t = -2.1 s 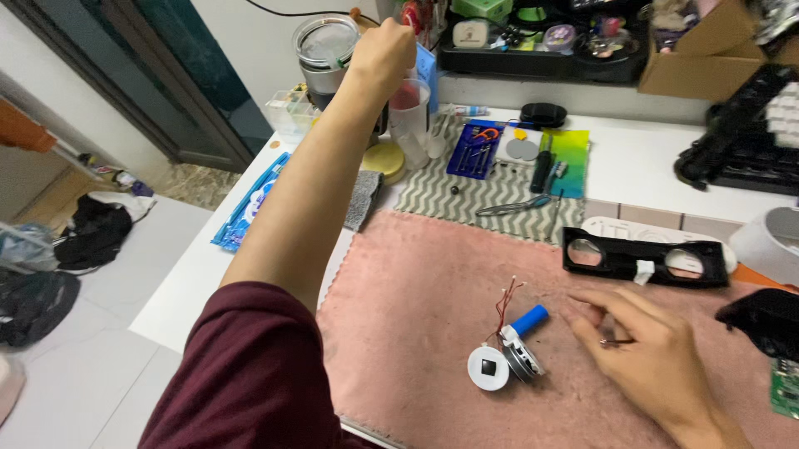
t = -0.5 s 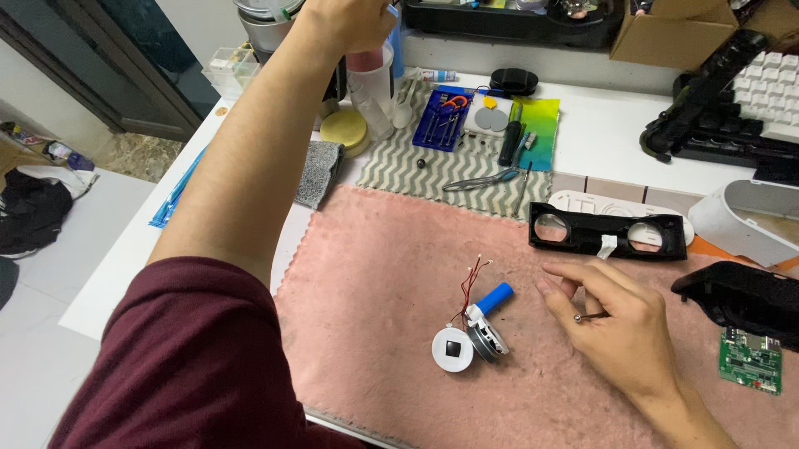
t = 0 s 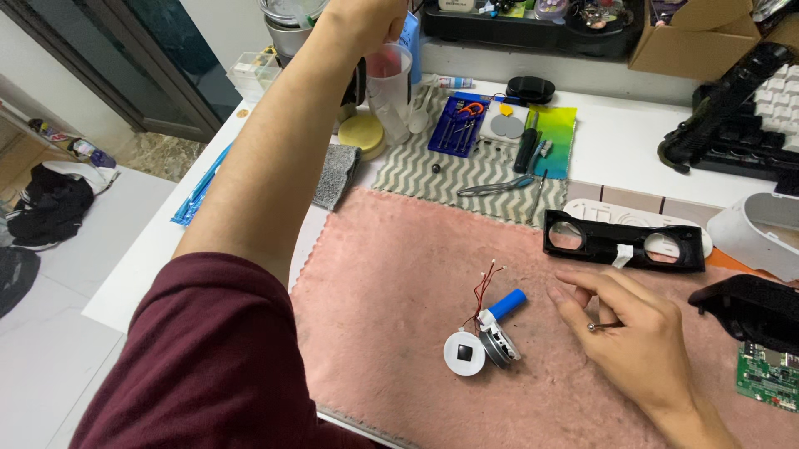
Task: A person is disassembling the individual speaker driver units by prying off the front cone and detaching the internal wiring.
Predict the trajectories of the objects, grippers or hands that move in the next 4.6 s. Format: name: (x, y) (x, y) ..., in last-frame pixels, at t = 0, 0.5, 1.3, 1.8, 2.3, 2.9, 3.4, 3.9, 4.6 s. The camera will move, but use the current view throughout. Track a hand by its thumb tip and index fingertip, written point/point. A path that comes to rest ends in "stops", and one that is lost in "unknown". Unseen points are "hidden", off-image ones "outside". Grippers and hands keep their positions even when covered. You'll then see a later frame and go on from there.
round white speaker driver: (464, 353) (464, 353) (466, 355) (442, 336) (411, 304) (408, 294) stops
round white speaker driver: (498, 340) (498, 340) (501, 347) (548, 349) (552, 332) (520, 381) (489, 396) (497, 391) (500, 397)
blue battery with red wire: (506, 306) (506, 306) (506, 306) (506, 306) (506, 306) (506, 306) (506, 306) (520, 316) (522, 347)
small metal screwdriver: (605, 327) (594, 301) (549, 308) stops
left hand: (383, 40)/(392, 51) (449, 94)/(436, 112) (492, 403)/(465, 330) (451, 376)/(447, 326) (422, 331)/(413, 290) (486, 430)/(493, 309) (478, 429)/(492, 358) (491, 425)/(503, 324) (506, 376)/(512, 348)
right hand: (559, 300)/(557, 281) (570, 319)/(573, 303) (491, 389)/(492, 326) (534, 382)/(540, 329) (542, 357)/(547, 318) (495, 417)/(503, 352) (541, 345)/(527, 325) (525, 358)/(512, 302) (507, 372)/(534, 342)

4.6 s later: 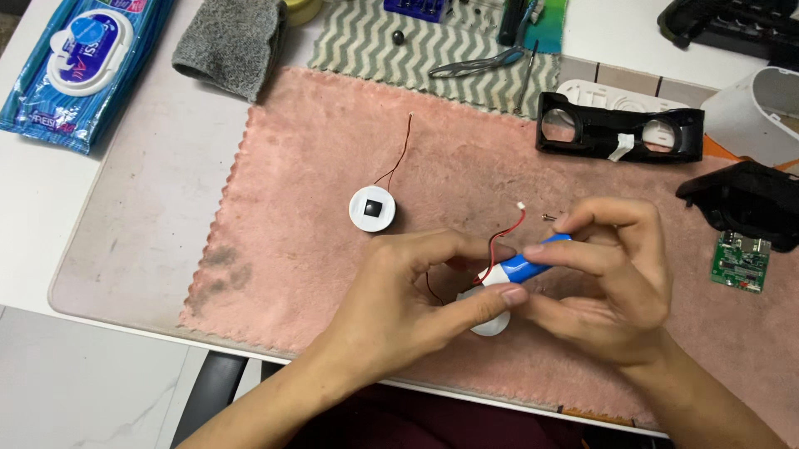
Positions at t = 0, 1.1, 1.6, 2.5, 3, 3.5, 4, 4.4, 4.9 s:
blue battery with red wire: (527, 263) (539, 265) (509, 291) (481, 312) (473, 313) (448, 302) (426, 270) (414, 259) (445, 291)
left hand: (516, 301)/(518, 267) (493, 297)/(506, 240) (507, 320)/(514, 264) (520, 349)/(509, 305) (523, 344)/(523, 296) (513, 325)/(520, 294) (479, 290)/(472, 278) (469, 270)/(466, 268) (500, 323)/(486, 290)
right hand: (500, 290)/(536, 254) (525, 291)/(550, 250) (508, 301)/(513, 277) (523, 309)/(521, 291) (519, 299)/(508, 254) (542, 267)/(533, 254) (534, 261)/(542, 274) (542, 259)/(538, 244) (496, 305)/(497, 270)

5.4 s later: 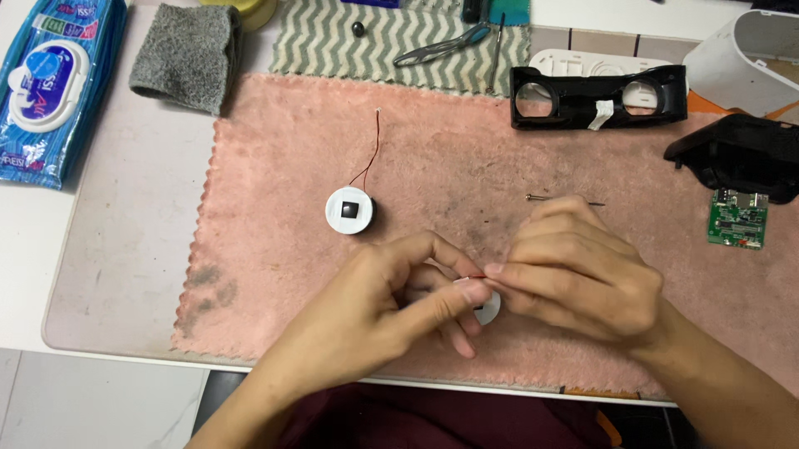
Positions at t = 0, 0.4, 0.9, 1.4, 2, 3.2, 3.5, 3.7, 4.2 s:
blue battery with red wire: (432, 293) (437, 296) (431, 274) (445, 275) (433, 262) (448, 280) (431, 270) (436, 258) (421, 273)
left hand: (480, 303)/(479, 296) (488, 322)/(478, 292) (484, 310)/(478, 270) (456, 270)/(467, 255) (469, 283)/(456, 274) (460, 273)/(469, 273) (474, 294)/(459, 271) (461, 271)/(457, 275) (467, 286)/(456, 279)
right hand: (495, 303)/(494, 276) (492, 291)/(497, 270) (487, 282)/(485, 262) (484, 273)/(487, 260) (480, 272)/(488, 260) (497, 258)/(493, 253) (500, 257)/(489, 254) (490, 264)/(485, 256) (503, 249)/(485, 249)

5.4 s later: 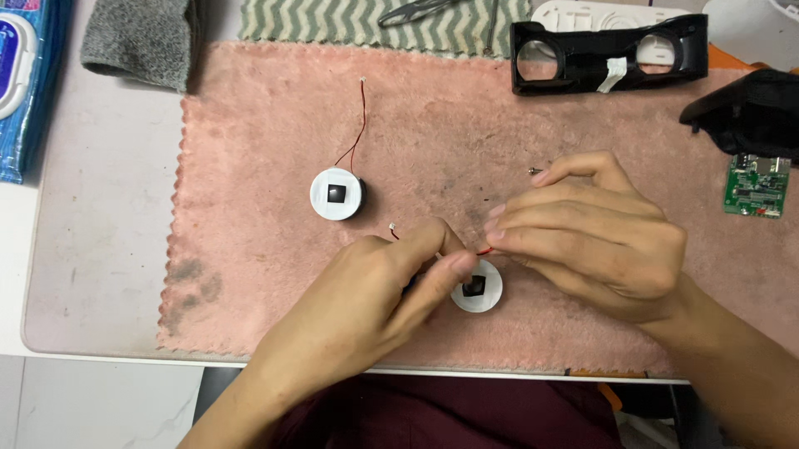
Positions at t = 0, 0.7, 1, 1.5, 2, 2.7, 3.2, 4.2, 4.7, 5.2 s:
blue battery with red wire: (409, 284) (406, 266) (404, 270) (409, 279) (413, 283) (411, 281) (402, 270) (418, 275) (426, 278) (406, 272)
left hand: (470, 272)/(429, 293) (455, 260)/(450, 276) (460, 272)/(470, 258) (467, 267)/(467, 269) (473, 274)/(467, 272) (473, 266)/(469, 281) (457, 257)/(446, 250) (453, 274)/(453, 251) (469, 279)/(459, 257) (475, 271)/(470, 271)
right hand: (502, 251)/(492, 245) (515, 231)/(492, 238) (504, 243)/(481, 244) (482, 276)/(487, 257) (480, 275)/(491, 260) (482, 296)/(480, 273) (505, 238)/(493, 264) (578, 183)/(490, 266) (502, 272)/(498, 288) (489, 276)/(485, 258)

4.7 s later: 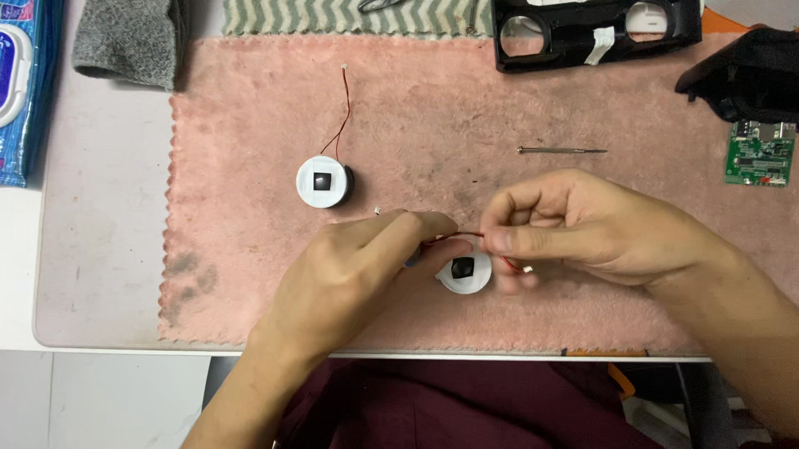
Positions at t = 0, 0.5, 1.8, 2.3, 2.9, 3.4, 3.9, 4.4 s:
blue battery with red wire: (413, 258) (395, 254) hidden hidden hidden (390, 266) (380, 295) hidden
left hand: (456, 258)/(445, 236) (462, 249)/(459, 251) (431, 272)/(442, 263) (442, 285)/(452, 265) (430, 264)/(443, 248) (470, 301)/(471, 273) (470, 260)/(470, 276) (443, 283)/(451, 259)
right hand: (491, 250)/(488, 267) (478, 255)/(473, 237) (470, 228)/(489, 260) (463, 234)/(490, 283) (473, 258)/(491, 254) (485, 269)/(481, 265) (508, 282)/(495, 289) (487, 246)/(473, 288)

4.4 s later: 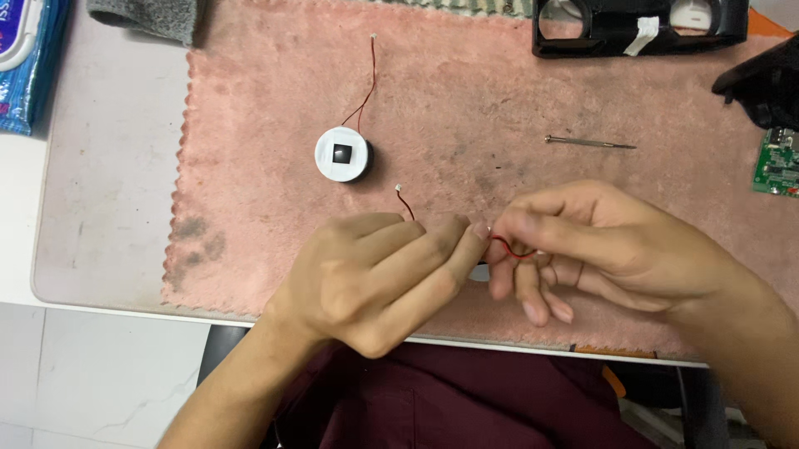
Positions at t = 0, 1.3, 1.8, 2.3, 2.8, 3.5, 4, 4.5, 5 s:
blue battery with red wire: hidden (404, 239) (405, 256) (407, 273) (408, 288) (400, 245) (408, 264) (415, 281) (451, 281)
left hand: (468, 262)/(476, 239) (489, 235)/(500, 246) (466, 273)/(493, 248) (466, 290)/(500, 261) (484, 203)/(514, 273) (486, 235)/(483, 223) (483, 245)/(483, 239) (474, 188)/(510, 228) (476, 223)/(519, 229)
right hand: (509, 231)/(488, 274) (524, 254)/(533, 216) (532, 206)/(511, 289) (533, 279)/(508, 305) (563, 258)/(523, 229) (527, 204)/(507, 168) (504, 239)/(502, 234) (534, 238)/(539, 230) (545, 185)/(564, 125)

